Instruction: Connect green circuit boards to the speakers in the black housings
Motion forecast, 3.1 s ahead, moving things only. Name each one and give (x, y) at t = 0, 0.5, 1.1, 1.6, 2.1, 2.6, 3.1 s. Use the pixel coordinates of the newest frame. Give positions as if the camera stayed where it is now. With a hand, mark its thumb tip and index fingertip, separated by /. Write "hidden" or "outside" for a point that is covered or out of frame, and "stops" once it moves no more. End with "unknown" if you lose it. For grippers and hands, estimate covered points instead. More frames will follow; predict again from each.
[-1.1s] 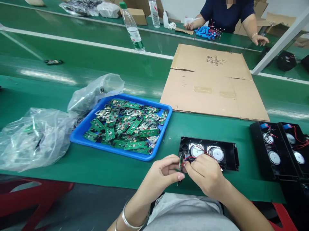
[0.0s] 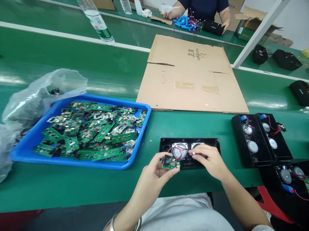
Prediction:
green circuit board: (171, 163) (175, 158) (176, 160) (171, 163) (173, 157) (179, 158) (178, 159)
left hand: (178, 168)/(171, 157) (180, 162)/(178, 150) (179, 164)/(184, 154) (176, 164)/(174, 156) (177, 160)/(173, 153) (181, 160)/(183, 154) (181, 159)/(185, 155)
right hand: (193, 154)/(188, 155) (187, 156)/(184, 160) (180, 159)/(183, 158) (180, 152)/(179, 150) (195, 150)/(189, 152) (189, 155)/(187, 160) (188, 156)/(188, 157)

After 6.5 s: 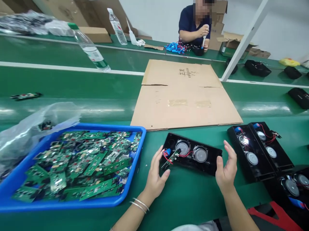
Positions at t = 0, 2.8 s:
right hand: (217, 158)/(223, 145) (190, 174)/(197, 145)

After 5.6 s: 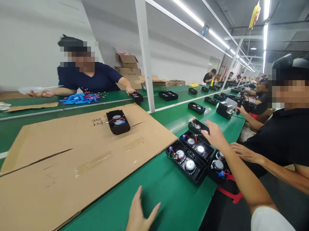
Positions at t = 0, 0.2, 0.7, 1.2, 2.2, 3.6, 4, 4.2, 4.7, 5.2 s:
black speaker housing: (118, 122) (118, 122) (118, 122) (115, 120) outside outside stops
left hand: (153, 205)/(140, 187) (180, 188)/(169, 171) (144, 167)/(145, 164) (116, 125)/(119, 127) outside unknown
right hand: (203, 133)/(204, 125) (206, 185)/(203, 184) (189, 202)/(185, 207) (226, 116)/(219, 121) (174, 207)/(177, 197) outside outside outside outside outside

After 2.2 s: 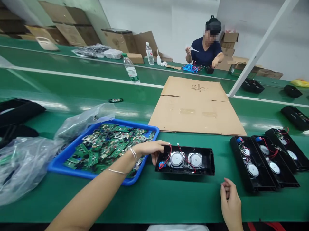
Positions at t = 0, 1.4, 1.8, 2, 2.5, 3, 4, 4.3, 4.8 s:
black speaker housing: (185, 160) (180, 157) stops
green circuit board: hidden (126, 152) (143, 163) (147, 168) (147, 167) (151, 167) (149, 173) (151, 174) (156, 176)
left hand: (162, 155)/(174, 151) (130, 153)/(134, 155) (136, 161)/(141, 162) (148, 172)/(150, 167) (151, 171)/(150, 161) (145, 171)/(151, 164) (153, 183)/(151, 175) (154, 184)/(150, 178) (162, 180)/(159, 174)
right hand: (223, 184)/(223, 179) (163, 149)/(165, 150) (160, 159)/(157, 162) (164, 161)/(160, 164) (161, 165)/(158, 167) (153, 167)/(151, 170) (156, 173)/(151, 172) (155, 174)/(151, 175) (191, 181)/(188, 172)

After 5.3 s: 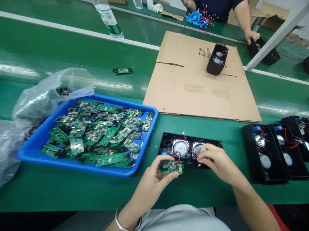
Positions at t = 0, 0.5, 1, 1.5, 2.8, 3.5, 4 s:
green circuit board: (171, 167) (173, 164) (177, 154) (178, 158) (173, 157) (179, 157) (179, 157)
left hand: (179, 171)/(173, 161) (181, 167)/(177, 157) (179, 158)/(178, 148) (178, 161)/(183, 151) (177, 161)/(175, 154) (181, 161)/(181, 153) (181, 159)/(183, 153)
right hand: (200, 158)/(197, 164) (198, 161)/(199, 166) (193, 151)/(188, 151) (186, 157)/(185, 160) (200, 151)/(193, 148) (189, 158)/(185, 160) (189, 158)/(185, 159)

